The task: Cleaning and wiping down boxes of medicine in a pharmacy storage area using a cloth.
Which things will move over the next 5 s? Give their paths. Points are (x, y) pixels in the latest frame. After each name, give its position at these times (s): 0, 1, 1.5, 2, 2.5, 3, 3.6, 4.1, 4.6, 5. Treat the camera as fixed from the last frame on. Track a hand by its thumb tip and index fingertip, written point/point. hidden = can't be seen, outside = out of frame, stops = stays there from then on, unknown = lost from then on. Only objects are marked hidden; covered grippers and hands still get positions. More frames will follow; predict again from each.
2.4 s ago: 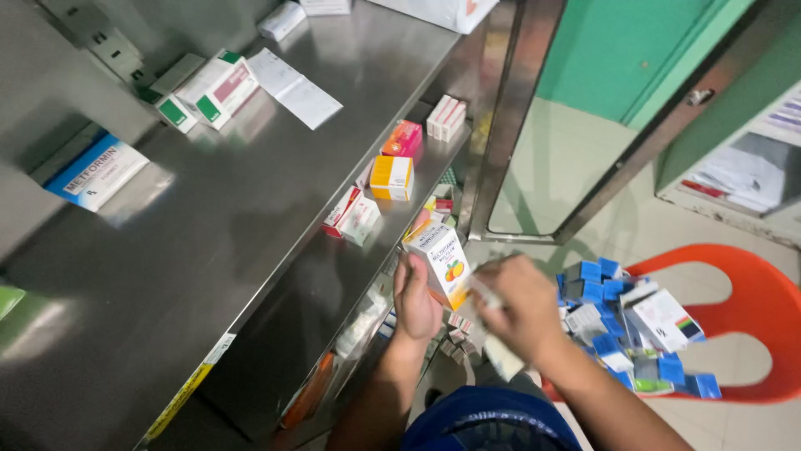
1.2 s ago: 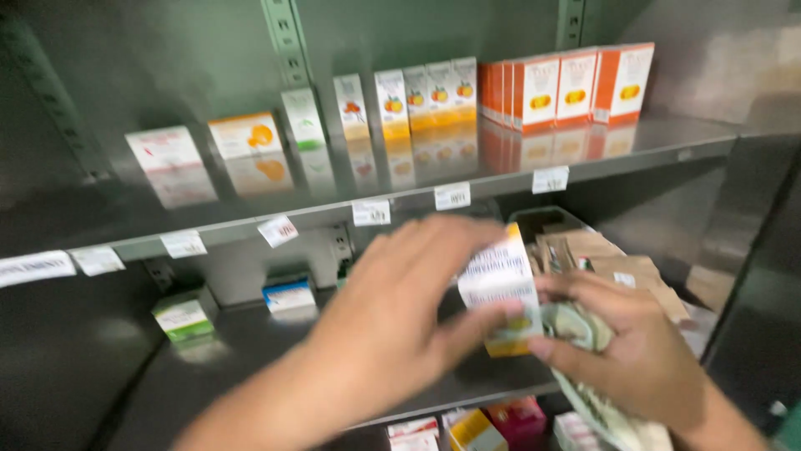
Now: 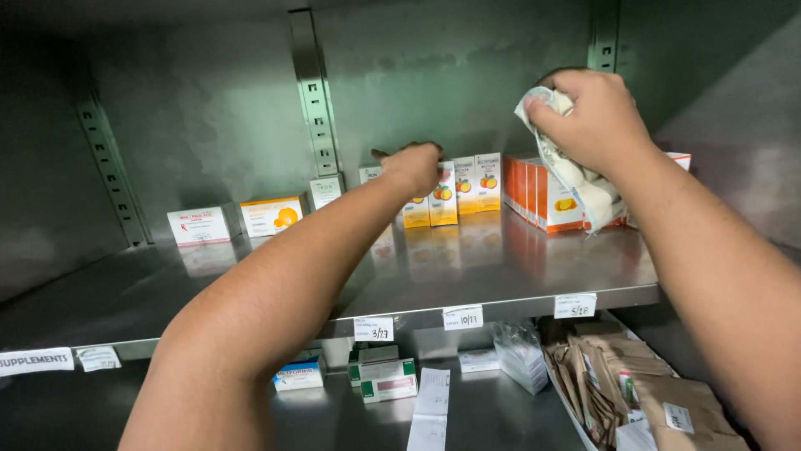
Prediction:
white and orange multivitamin box: (442, 195) (457, 238) hidden hidden hidden hidden hidden hidden hidden hidden
off-white cleaning cloth: (573, 167) (583, 209) (626, 322) outside hidden outside outside outside outside outside
left hand: (451, 176)/(442, 174) (483, 217)/(478, 165) (532, 331)/(520, 301) outside outside outside outside outside outside outside
right hand: (531, 103)/(541, 104) (538, 162)/(539, 155) unknown

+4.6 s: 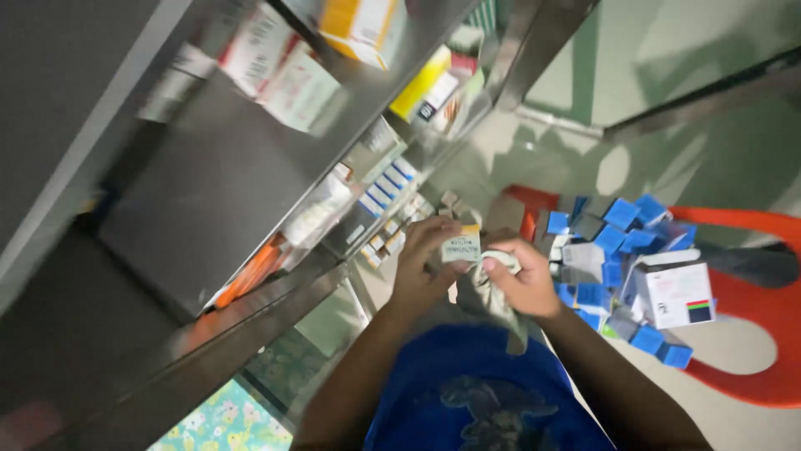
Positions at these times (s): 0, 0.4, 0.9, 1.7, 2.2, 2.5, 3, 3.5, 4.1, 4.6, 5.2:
white and orange multivitamin box: (461, 247) (388, 202) (378, 163) (368, 131) (366, 119) (374, 115) (374, 128) (376, 116) (379, 110) (373, 103) (373, 112)
off-white cleaning cloth: (498, 291) (448, 261) (449, 190) (427, 192) (414, 195) (394, 148) (435, 175) (439, 154) (451, 164) (442, 193) (435, 199)
left hand: (465, 264)/(455, 226) (365, 195)/(373, 157) (331, 130)/(358, 95) (329, 90)/(362, 53) (320, 88)/(354, 52) (325, 89)/(346, 65) (331, 83)/(357, 70) (334, 75)/(356, 55) (351, 71)/(367, 45) (345, 79)/(359, 51) (334, 82)/(355, 58)
right hand: (481, 261)/(484, 249) (417, 218)/(423, 194) (397, 141)/(410, 131) (356, 130)/(391, 128) (347, 120)/(380, 117) (358, 128)/(383, 122) (380, 96)/(393, 90) (386, 73)/(394, 60) (401, 76)/(406, 71) (395, 107)/(402, 99) (390, 120)/(396, 112)

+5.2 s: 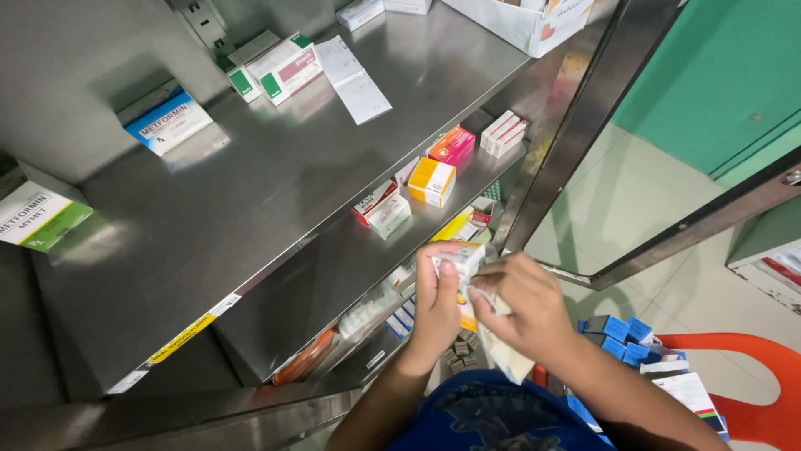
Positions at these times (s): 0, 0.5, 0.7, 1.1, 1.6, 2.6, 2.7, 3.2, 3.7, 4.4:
white and orange multivitamin box: (462, 281) (464, 286) (467, 287) (467, 287) (461, 281) (446, 284) (449, 283) (452, 286) (456, 293) (441, 292)
off-white cleaning cloth: (502, 343) (505, 333) (512, 325) (508, 325) (507, 359) (510, 370) (512, 350) (502, 364) (500, 330) (484, 333)
left hand: (443, 261)/(452, 248) (443, 263)/(454, 251) (445, 264)/(455, 252) (444, 263)/(456, 254) (430, 260)/(445, 251) (412, 259)/(431, 247) (414, 262)/(430, 250) (417, 264)/(432, 255) (420, 269)/(433, 259) (414, 271)/(428, 261)
right hand: (474, 287)/(477, 282) (480, 275)/(483, 272) (484, 270)/(489, 268) (483, 273)/(487, 270) (470, 307)/(477, 303) (463, 321)/(470, 319) (471, 309)/(478, 304) (458, 319)/(469, 315) (461, 285)/(472, 285) (444, 282)/(458, 283)

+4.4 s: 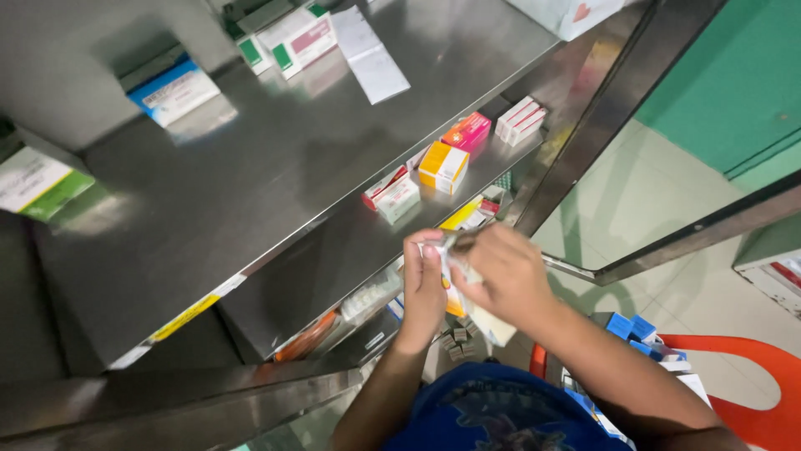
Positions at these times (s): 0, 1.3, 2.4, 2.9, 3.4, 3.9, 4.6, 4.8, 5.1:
off-white cleaning cloth: (488, 318) (485, 315) (492, 299) (515, 316) (526, 320) (521, 316) (496, 331) (495, 324) (487, 316)
left hand: (420, 249)/(435, 238) (420, 241)/(437, 233) (426, 245)/(441, 236) (453, 265)/(420, 223) (474, 282)/(452, 243) (480, 282)/(454, 242) (432, 257)/(435, 237) (410, 250)/(428, 228) (438, 264)/(442, 241)
right hand: (450, 263)/(465, 264) (454, 264)/(461, 262) (463, 244)/(471, 245) (477, 263)/(485, 262) (467, 288)/(486, 277) (466, 284)/(487, 270) (471, 282)/(475, 280) (465, 270)/(469, 271) (459, 259)/(463, 257)

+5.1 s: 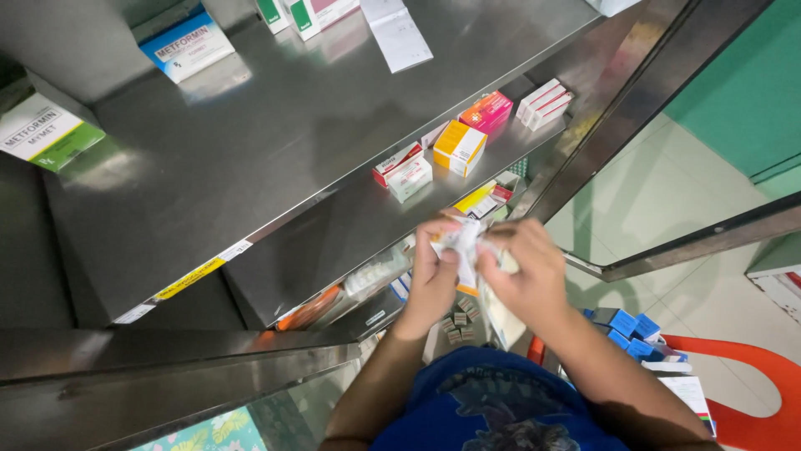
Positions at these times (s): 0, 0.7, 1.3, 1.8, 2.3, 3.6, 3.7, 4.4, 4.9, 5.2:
white and orange multivitamin box: (462, 256) (465, 255) (469, 256) (462, 248) (469, 255) (466, 258) (465, 259) (480, 260) (468, 262) (468, 269)
off-white cleaning cloth: (499, 307) (498, 295) (507, 290) (495, 310) (509, 302) (512, 330) (507, 336) (512, 345) (507, 338) (503, 334)
left hand: (454, 248)/(459, 225) (441, 239)/(458, 230) (445, 240)/(464, 230) (439, 240)/(461, 228) (445, 246)/(465, 234) (425, 235)/(449, 229) (425, 234)/(449, 229) (482, 247)/(465, 214) (450, 250)/(456, 224) (449, 257)/(456, 235)
right hand: (477, 245)/(480, 244) (476, 240)/(478, 236) (487, 237)/(491, 234) (473, 259)/(477, 253) (483, 249)/(488, 245) (484, 278)/(490, 276) (481, 282)/(487, 280) (498, 284)/(504, 285) (492, 271)/(496, 272) (479, 272)/(482, 268)

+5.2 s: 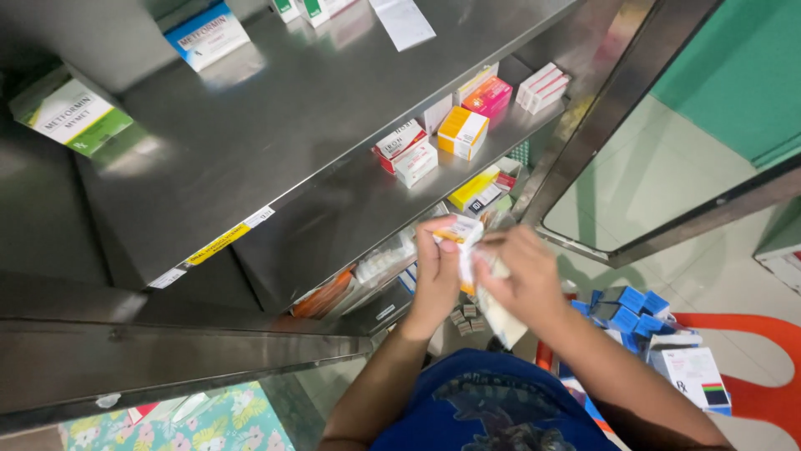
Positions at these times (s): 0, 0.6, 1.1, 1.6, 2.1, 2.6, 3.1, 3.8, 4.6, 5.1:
white and orange multivitamin box: (463, 251) (455, 252) (452, 246) (454, 251) (450, 250) (449, 243) (453, 258) (451, 235) (459, 248) (454, 241)
off-white cleaning cloth: (499, 312) (495, 306) (489, 313) (503, 311) (500, 336) (508, 324) (508, 332) (484, 309) (497, 290) (499, 333)
left hand: (443, 239)/(450, 218) (436, 242)/(441, 223) (424, 233)/(434, 218) (417, 233)/(430, 218) (410, 234)/(427, 218) (429, 229)/(427, 199) (422, 233)/(439, 218) (437, 236)/(435, 222) (435, 231)/(434, 217) (430, 227)/(431, 215)
right hand: (474, 253)/(476, 248) (471, 251)/(471, 248) (464, 260)/(467, 257) (475, 267)/(482, 265) (467, 290)/(469, 285) (490, 266)/(491, 268) (481, 273)/(485, 275) (457, 252)/(458, 246) (467, 243)/(474, 237) (464, 290)/(469, 280)

